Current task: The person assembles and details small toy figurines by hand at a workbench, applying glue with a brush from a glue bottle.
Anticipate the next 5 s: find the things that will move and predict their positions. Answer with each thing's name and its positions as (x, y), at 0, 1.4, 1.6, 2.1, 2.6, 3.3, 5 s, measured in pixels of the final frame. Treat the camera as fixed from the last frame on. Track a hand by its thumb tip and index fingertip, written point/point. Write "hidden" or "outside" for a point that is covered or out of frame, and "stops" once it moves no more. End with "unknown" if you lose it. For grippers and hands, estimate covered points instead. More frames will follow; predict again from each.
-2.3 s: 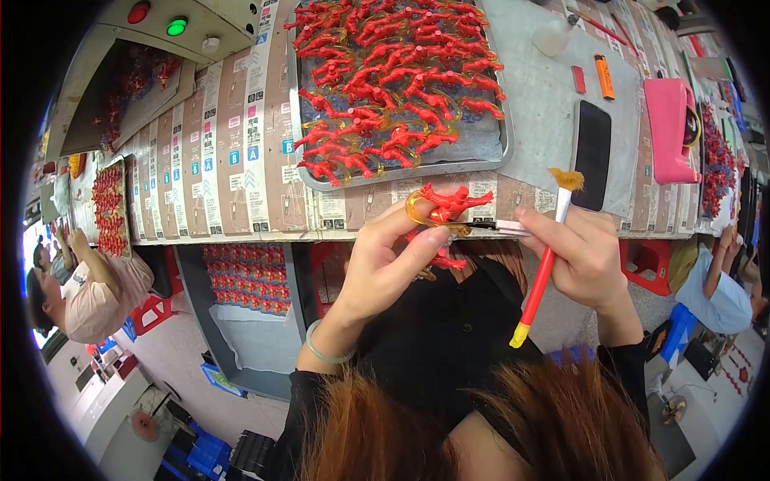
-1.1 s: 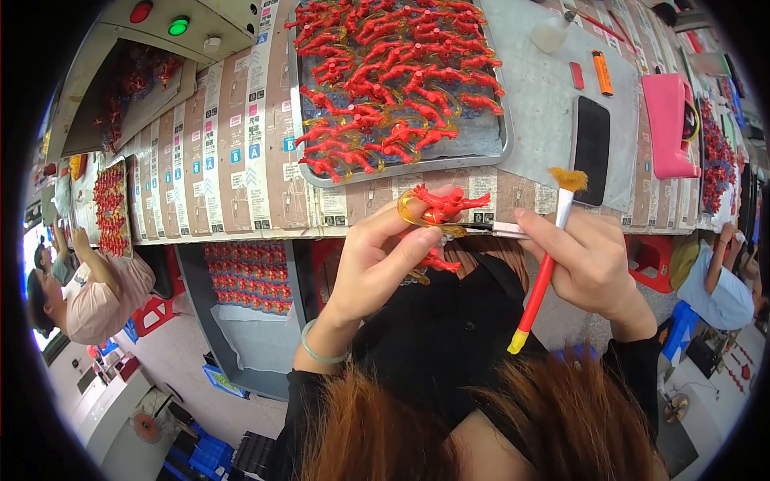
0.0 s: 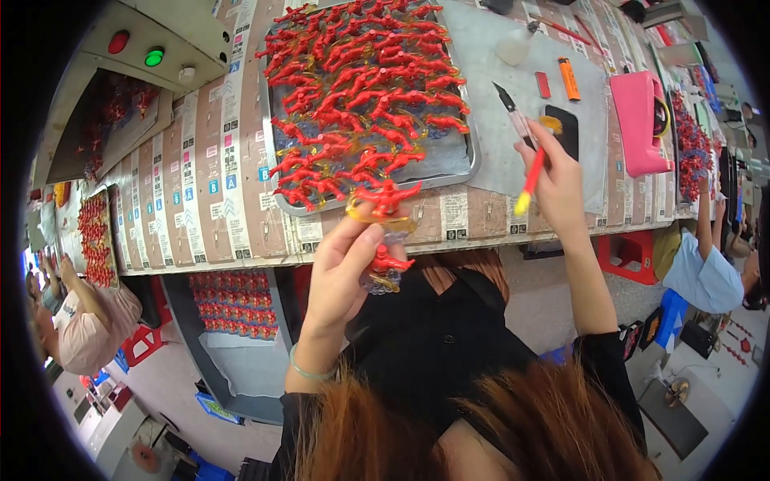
red-handled brush with yellow end: (535, 168) (482, 187) (511, 203) (381, 218) (335, 233) (346, 226) (474, 220)
slim pink craft knife: (515, 117) hidden hidden hidden hidden hidden (460, 147)
red figurine on clear base: (384, 204) (408, 214) (434, 218) (229, 340) (288, 354) (266, 346) hidden
red figurine on clear base: (385, 266) (402, 273) (399, 287) hidden hidden (288, 340) hidden
left hand: (374, 231)/(386, 197) (414, 248)/(396, 198) (369, 245)/(363, 195) (231, 348)/(229, 341) (279, 344)/(280, 345) (273, 347)/(261, 346) (381, 227)/(379, 188)
right hand: (529, 151)/(531, 130) (427, 180)/(423, 165) (455, 187)/(458, 169) (343, 200)/(329, 188) (305, 217)/(297, 207) (321, 215)/(312, 206) (419, 216)/(432, 183)

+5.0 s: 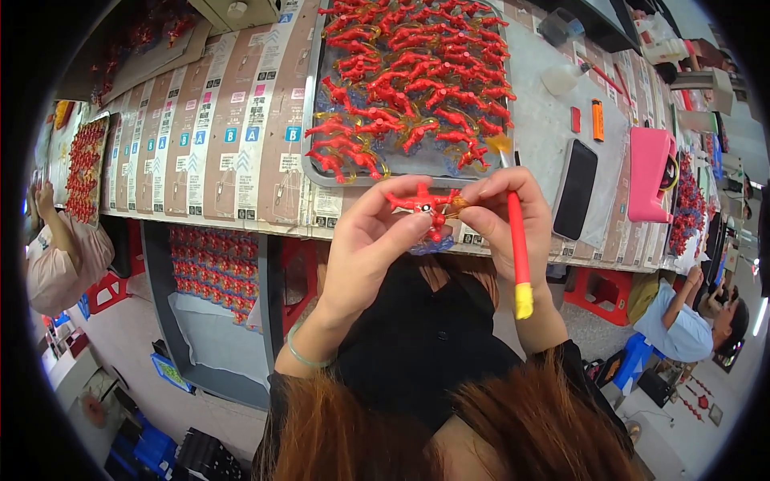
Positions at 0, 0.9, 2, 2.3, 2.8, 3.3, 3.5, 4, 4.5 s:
red-handled brush with yellow end: (516, 228) (548, 230) (496, 177) (514, 206) (526, 233) (533, 241) (506, 267) (535, 210) (531, 214)
red figurine on clear base: (427, 214) (418, 215) (378, 225) (403, 237) (407, 267) (424, 280) (436, 283) (424, 278) (395, 298)
red figurine on clear base: (463, 147) (463, 147) (473, 156) (468, 185) (443, 231) (463, 193) (436, 214) (425, 208) (434, 223)
left hand: (426, 217)/(426, 179) (444, 251)/(420, 180) (358, 195)/(384, 194) (410, 205)/(408, 179) (417, 212)/(428, 205) (437, 237)/(432, 193) (453, 249)/(445, 196) (440, 237)/(442, 204) (413, 242)/(458, 229)
right hand: (463, 215)/(483, 185) (492, 219)/(490, 209) (486, 165)/(503, 156) (489, 186)/(508, 182) (483, 229)/(508, 202) (488, 215)/(519, 202) (483, 241)/(491, 220) (470, 192)/(481, 197) (485, 184)/(492, 172)

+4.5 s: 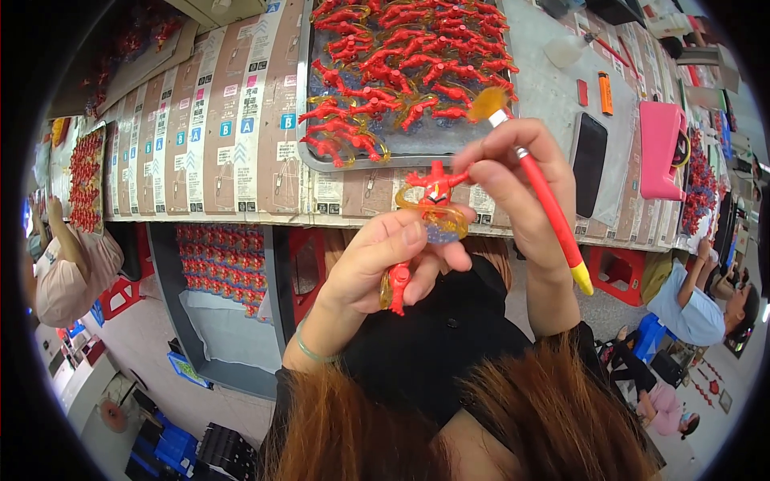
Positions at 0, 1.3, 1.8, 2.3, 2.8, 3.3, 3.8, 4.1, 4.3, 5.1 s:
red-handled brush with yellow end: (540, 190) (557, 226) (577, 59) (576, 204) (581, 245) (570, 250) (575, 253) (624, 210) (579, 73) (558, 264)
white glue bottle: (564, 49) (564, 49) (590, 50) (540, 162) (531, 201) (523, 202) (528, 202) (595, 149) (583, 61) (562, 63)
red figurine on clear base: (397, 285) (454, 276) (404, 247) (419, 240) (419, 249) (420, 251) (424, 251) (415, 249) (420, 251) (417, 270)
red figurine on clear base: (436, 202) (474, 211) (422, 170) (414, 163) (409, 173) (409, 174) (416, 173) (401, 175) (423, 173) (475, 243)
left hand: (413, 223)/(463, 208) (469, 254)/(462, 181) (384, 172)/(422, 144) (388, 172)/(422, 145) (407, 196)/(402, 149) (404, 198)/(407, 152) (412, 199)/(414, 152) (393, 198)/(398, 157) (408, 193)/(412, 152) (471, 284)/(469, 208)
right hand: (489, 158)/(496, 146) (503, 196)/(524, 191) (566, 50)/(591, 51) (538, 186)/(549, 150) (522, 225)/(561, 185) (510, 224)/(549, 187) (514, 227)/(558, 192) (591, 165)/(609, 148) (569, 69)/(586, 61) (508, 229)/(506, 211)

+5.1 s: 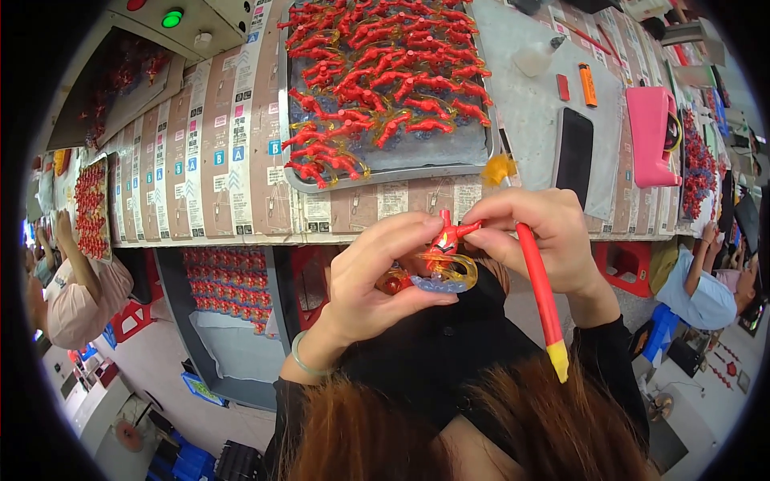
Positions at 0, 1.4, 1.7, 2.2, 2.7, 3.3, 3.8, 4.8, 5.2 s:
red-handled brush with yellow end: (533, 265) (515, 316) (514, 325) (512, 309) (446, 289) (479, 269) (493, 272) (494, 265) (496, 260)
red figurine on clear base: (392, 280) hidden hidden hidden hidden hidden hidden (374, 254) (376, 255)
red figurine on clear base: (444, 251) (445, 294) (444, 304) (444, 286) (394, 272) (436, 245) (433, 242) (426, 232) (426, 231)
left hand: (449, 290)/(436, 218) (445, 320)/(439, 262) (439, 325)/(438, 274) (439, 317)/(435, 258) (370, 297)/(370, 234) (421, 288)/(414, 218) (426, 274)/(428, 204) (429, 279)/(420, 205) (433, 278)/(421, 204)
right hand: (479, 235)/(475, 217) (471, 270)/(475, 259) (481, 285)/(478, 272) (471, 266)/(473, 257) (440, 264)/(451, 252) (461, 242)/(467, 227) (465, 225)/(470, 211) (452, 218)/(456, 204) (456, 218)/(459, 197)

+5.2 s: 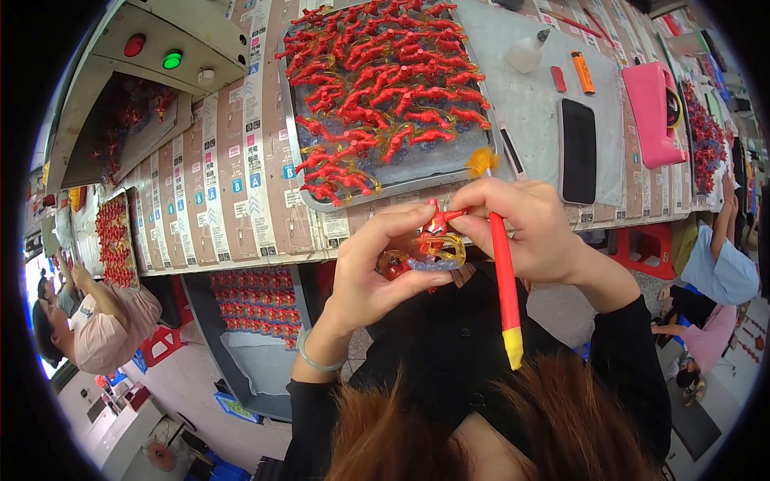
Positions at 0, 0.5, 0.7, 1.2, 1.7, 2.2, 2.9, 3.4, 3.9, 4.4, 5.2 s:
red-handled brush with yellow end: (502, 259) (507, 214) (510, 212) (512, 223) (529, 232) (524, 250) (705, 165) (703, 154) (696, 165) (606, 186) (440, 260)
red figurine on clear base: (391, 265) (411, 300) (421, 305) (437, 328) (431, 301) (435, 312) (456, 284) (457, 279) (468, 266) (466, 289) (368, 314)
red figurine on clear base: (434, 238) (430, 227) (433, 231) (450, 260) (462, 268) (465, 276) (459, 224) (454, 218) (465, 202) (477, 223) (405, 264)
left hand: (446, 281)/(427, 213) (391, 229)/(434, 207) (421, 249)/(435, 213) (453, 299)/(436, 209) (481, 319)/(429, 217) (480, 330)/(449, 230) (468, 248)/(445, 184) (466, 236)/(442, 179) (477, 235)/(455, 164) (487, 264)/(459, 174) (384, 287)/(387, 199)
right hand: (460, 223)/(460, 203) (472, 202)/(465, 175) (472, 197)/(462, 171) (466, 205)/(454, 181) (481, 217)/(477, 198) (477, 229)/(479, 221) (697, 164)/(694, 162) (685, 153)/(684, 150) (683, 169)/(684, 158) (563, 202)/(557, 156) (443, 235)/(418, 224)

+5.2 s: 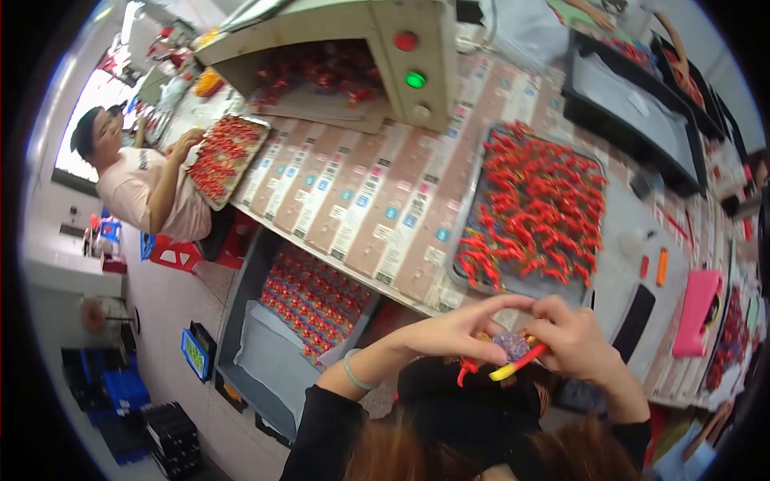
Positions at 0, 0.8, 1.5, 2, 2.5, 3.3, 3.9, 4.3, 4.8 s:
red-handled brush with yellow end: (533, 354) (547, 281) (516, 284) (559, 322) (568, 337) (576, 355) (592, 332) (583, 351) (719, 255)
red figurine on clear base: (467, 367) (382, 187) (455, 316) (503, 332) (492, 340) (510, 355) (508, 362) (497, 353) (485, 342)
red figurine on clear base: hidden hidden hidden (529, 303) (520, 315) (526, 313) (522, 315) (529, 311) (501, 298)
left hand: (498, 353)/(521, 297) (388, 152)/(396, 149) (461, 281)/(469, 277) (521, 307)/(529, 283) (506, 307)/(511, 291) (529, 333)/(530, 292) (520, 336)/(526, 298) (521, 333)/(531, 298) (503, 318)/(504, 285)
right hand: (542, 338)/(535, 324) (542, 271)/(547, 257) (512, 276)/(519, 269) (545, 305)/(555, 301) (546, 317)/(548, 307) (557, 336)/(561, 318) (545, 325)/(553, 327) (545, 324)/(553, 328) (719, 245)/(715, 236)

